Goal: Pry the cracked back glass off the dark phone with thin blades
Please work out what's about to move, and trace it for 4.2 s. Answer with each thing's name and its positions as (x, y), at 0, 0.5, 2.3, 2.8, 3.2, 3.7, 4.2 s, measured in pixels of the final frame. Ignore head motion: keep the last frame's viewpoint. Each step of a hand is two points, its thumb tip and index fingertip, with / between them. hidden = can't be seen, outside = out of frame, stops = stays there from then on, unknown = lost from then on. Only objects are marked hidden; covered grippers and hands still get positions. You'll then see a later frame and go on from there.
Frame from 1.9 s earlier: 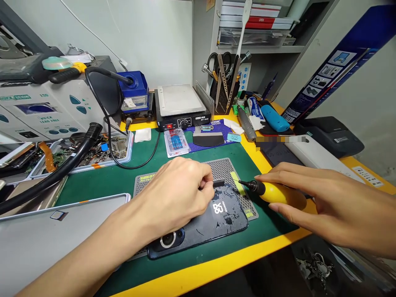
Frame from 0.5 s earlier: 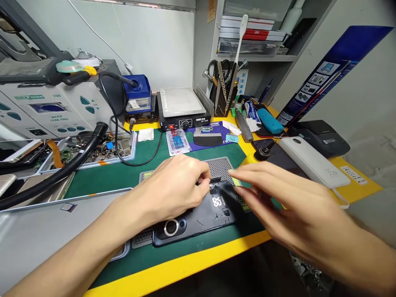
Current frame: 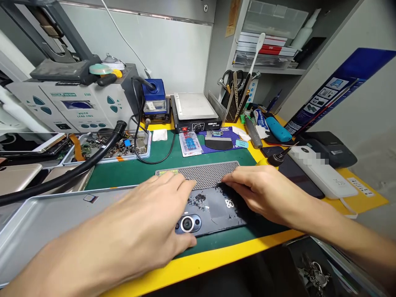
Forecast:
dark phone with cracked back glass: (207, 210) (205, 210) (212, 216) (212, 215) (216, 214) (220, 214) (220, 215)
yellow squeeze bottle with black nozzle: (265, 163) (265, 163) hidden hidden hidden (251, 116) (249, 121)
thin metal razor blade: (220, 183) (218, 185) (227, 184) (226, 185) (228, 184) (232, 184) (235, 184)
left hand: (190, 234)/(198, 189) (181, 235)/(198, 192) (185, 227)/(221, 184) (187, 227)/(224, 185) (183, 233)/(221, 187) (186, 238)/(222, 180) (184, 231)/(227, 182)

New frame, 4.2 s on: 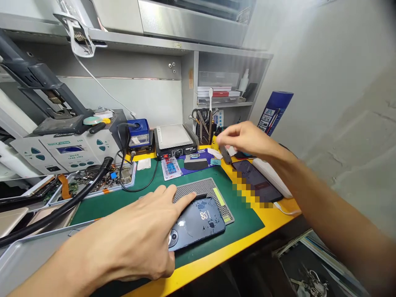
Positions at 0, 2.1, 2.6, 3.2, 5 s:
dark phone with cracked back glass: (191, 224) (188, 219) (189, 220) (189, 220) (180, 211)
left hand: (160, 242)/(196, 195) (169, 233)/(178, 204) (168, 233)/(178, 205) (168, 237)/(180, 203) (172, 218)/(184, 198)
right hand: (217, 140)/(217, 145) (215, 194)/(209, 201) (215, 193)/(209, 200) (214, 193)/(208, 199) (203, 192)/(204, 199)

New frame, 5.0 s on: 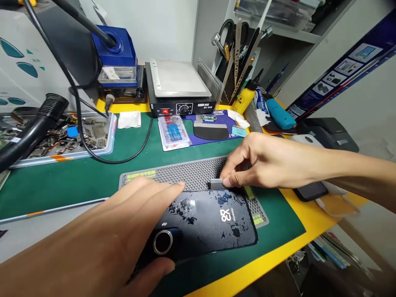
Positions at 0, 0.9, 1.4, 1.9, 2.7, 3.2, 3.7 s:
thin metal razor blade: (218, 184) (218, 184) (219, 187) (219, 186) (199, 190) stops
right hand: (229, 183)/(229, 192) (235, 185)/(229, 193) (236, 192)/(218, 195) (233, 187)/(222, 192) (215, 193)/(204, 198) (220, 193)/(202, 195) (224, 194)/(206, 201)

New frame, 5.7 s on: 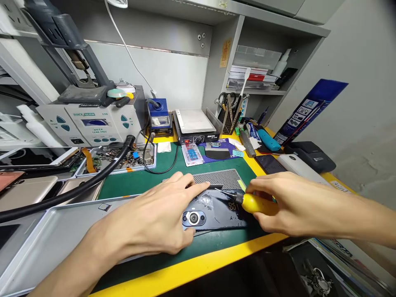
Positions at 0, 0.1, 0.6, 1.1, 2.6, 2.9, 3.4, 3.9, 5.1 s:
yellow squeeze bottle with black nozzle: (258, 205) (254, 204) (250, 200) (274, 168) (239, 132) stops
left hand: (188, 223)/(212, 186) (187, 224)/(212, 186) (187, 226)/(213, 185) (187, 225)/(212, 186) (180, 218)/(209, 186) (178, 220)/(208, 187) (182, 221)/(210, 186) (178, 219)/(201, 188) (186, 217)/(200, 186)
right hand: (258, 209)/(268, 210) (257, 209)/(265, 212) (259, 206)/(274, 205) (266, 160)/(269, 159) (288, 102)/(286, 101) (282, 114)/(283, 140) (225, 189)/(221, 195) (230, 192)/(227, 197) (230, 185)/(225, 193)

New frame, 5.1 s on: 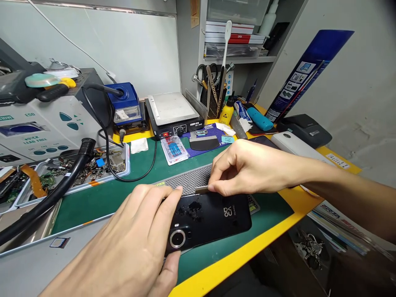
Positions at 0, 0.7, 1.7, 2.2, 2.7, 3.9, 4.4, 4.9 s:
dark phone with cracked back glass: (205, 219) (203, 218) (189, 210) (218, 255) (207, 227) hidden hidden (205, 215)
thin metal razor blade: (202, 190) (198, 188) (266, 227) (231, 220) (222, 178) (220, 177) (218, 175) (217, 174)
left hand: (168, 236)/(182, 194) (171, 237)/(183, 198) (167, 242)/(157, 192) (214, 286)/(189, 247) (207, 252)/(192, 210) unknown
right hand: (219, 187)/(214, 197) (209, 188)/(208, 193) (277, 215)/(269, 228) (238, 228)/(239, 229) (228, 180)/(234, 189) (228, 180)/(228, 189) (226, 178)/(227, 187) (224, 178)/(224, 187)

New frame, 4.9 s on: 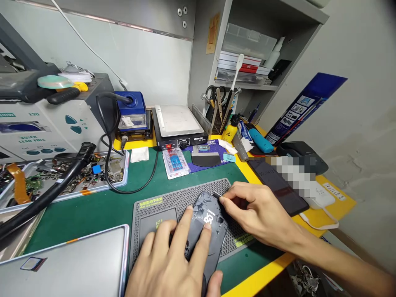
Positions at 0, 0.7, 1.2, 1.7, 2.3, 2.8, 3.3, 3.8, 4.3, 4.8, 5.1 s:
dark phone with cracked back glass: (202, 241) (204, 256) (199, 256) (198, 254) (197, 253) (198, 250) (199, 252) (199, 254) (204, 248) stops
yellow squeeze bottle with black nozzle: (230, 133) (230, 133) (230, 133) (275, 193) (262, 226) (284, 184) (233, 131) stops
thin metal razor blade: (218, 196) (224, 200) (227, 201) (226, 200) (227, 200) (226, 200) (227, 201) (224, 201) (218, 199) (219, 196) (220, 195)
left hand: (211, 264)/(209, 227) (205, 214)/(220, 196) (201, 209)/(222, 193) (198, 208)/(220, 191) (199, 208)/(221, 189) (196, 210)/(220, 191) (196, 209)/(220, 192) (200, 207)/(222, 190) (213, 259)/(201, 201) (208, 251)/(197, 198) (209, 252)/(197, 199)
right hand: (226, 201)/(225, 211) (224, 207)/(234, 214) (236, 140)/(243, 132) (276, 200)/(278, 192) (264, 236)/(275, 231) (285, 188)/(277, 177) (230, 133)/(237, 129) (229, 199)/(230, 204) (228, 205)/(226, 214) (227, 201)/(228, 208) (223, 200)/(228, 207)

